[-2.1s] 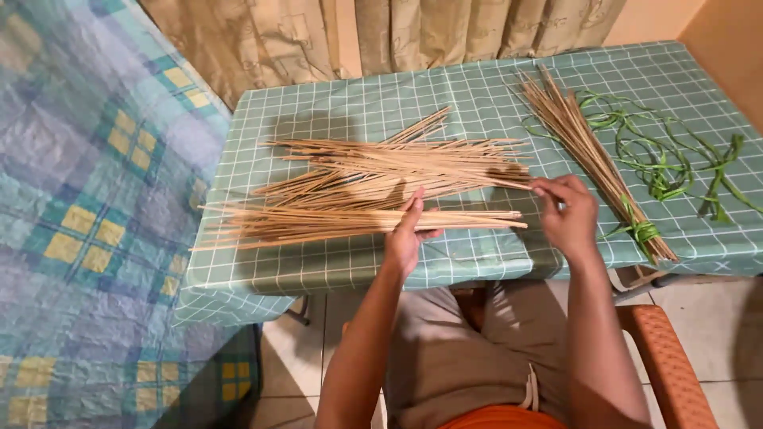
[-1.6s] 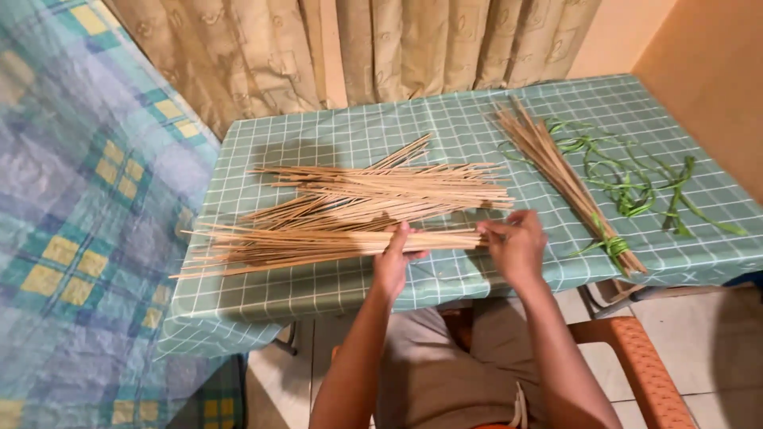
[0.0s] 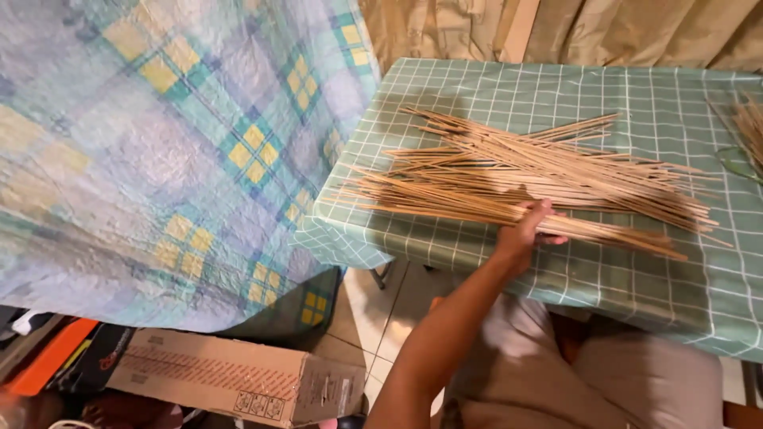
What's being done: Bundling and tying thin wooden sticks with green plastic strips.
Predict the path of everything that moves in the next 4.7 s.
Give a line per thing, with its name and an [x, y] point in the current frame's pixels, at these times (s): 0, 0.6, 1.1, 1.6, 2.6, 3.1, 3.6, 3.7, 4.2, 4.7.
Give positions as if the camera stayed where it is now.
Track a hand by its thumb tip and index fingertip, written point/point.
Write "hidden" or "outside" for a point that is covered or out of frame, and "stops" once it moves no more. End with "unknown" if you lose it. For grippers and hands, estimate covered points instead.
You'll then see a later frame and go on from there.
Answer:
bunch of thin wooden sticks: [503, 214] [494, 215] [474, 210] [478, 209] [477, 204] [477, 209] [476, 208] [475, 206] stops
thin wooden stick: hidden hidden hidden hidden hidden hidden [556, 169] [557, 170] [537, 181] [501, 191]
left hand: [548, 199]/[547, 208] [544, 205]/[541, 210] [539, 202]/[551, 211] [549, 203]/[554, 200] [554, 203]/[558, 211] [546, 202]/[555, 210] [547, 205]/[557, 206] [549, 202]/[559, 200] [547, 203]/[551, 196] [560, 213]/[564, 205]

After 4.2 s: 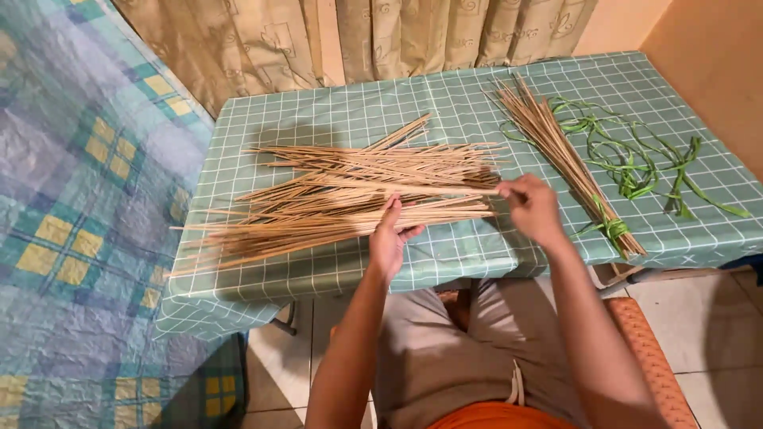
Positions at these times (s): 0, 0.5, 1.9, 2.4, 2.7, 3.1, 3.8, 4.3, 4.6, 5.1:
bunch of thin wooden sticks: [343, 224] [340, 221] [351, 239] [360, 233] [346, 226] stops
thin wooden stick: [384, 187] [359, 205] hidden hidden hidden hidden hidden hidden hidden hidden
left hand: [397, 203]/[400, 195] [409, 208]/[412, 200] [390, 210]/[409, 223] [407, 211]/[417, 200] [399, 215]/[405, 202] [402, 208]/[408, 195] [398, 206]/[406, 196] [404, 211]/[414, 202] [396, 204]/[406, 217] [392, 205]/[400, 217]
right hand: [503, 193]/[498, 189] [483, 208]/[483, 203] [480, 189]/[480, 177] [506, 193]/[486, 179] [518, 190]/[516, 176] [497, 221]/[491, 215] [535, 204]/[531, 206] [532, 211]/[523, 210] [505, 211]/[498, 208] [494, 242]/[484, 221]

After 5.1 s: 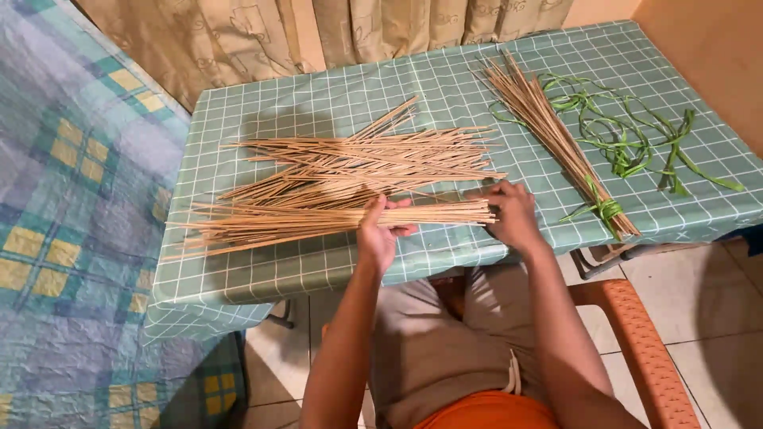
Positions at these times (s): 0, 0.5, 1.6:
left hand: [381, 197]/[390, 208] [378, 193]/[379, 180] [376, 195]/[387, 200]
right hand: [488, 228]/[477, 207] [556, 168]/[556, 170] [499, 176]/[488, 170]

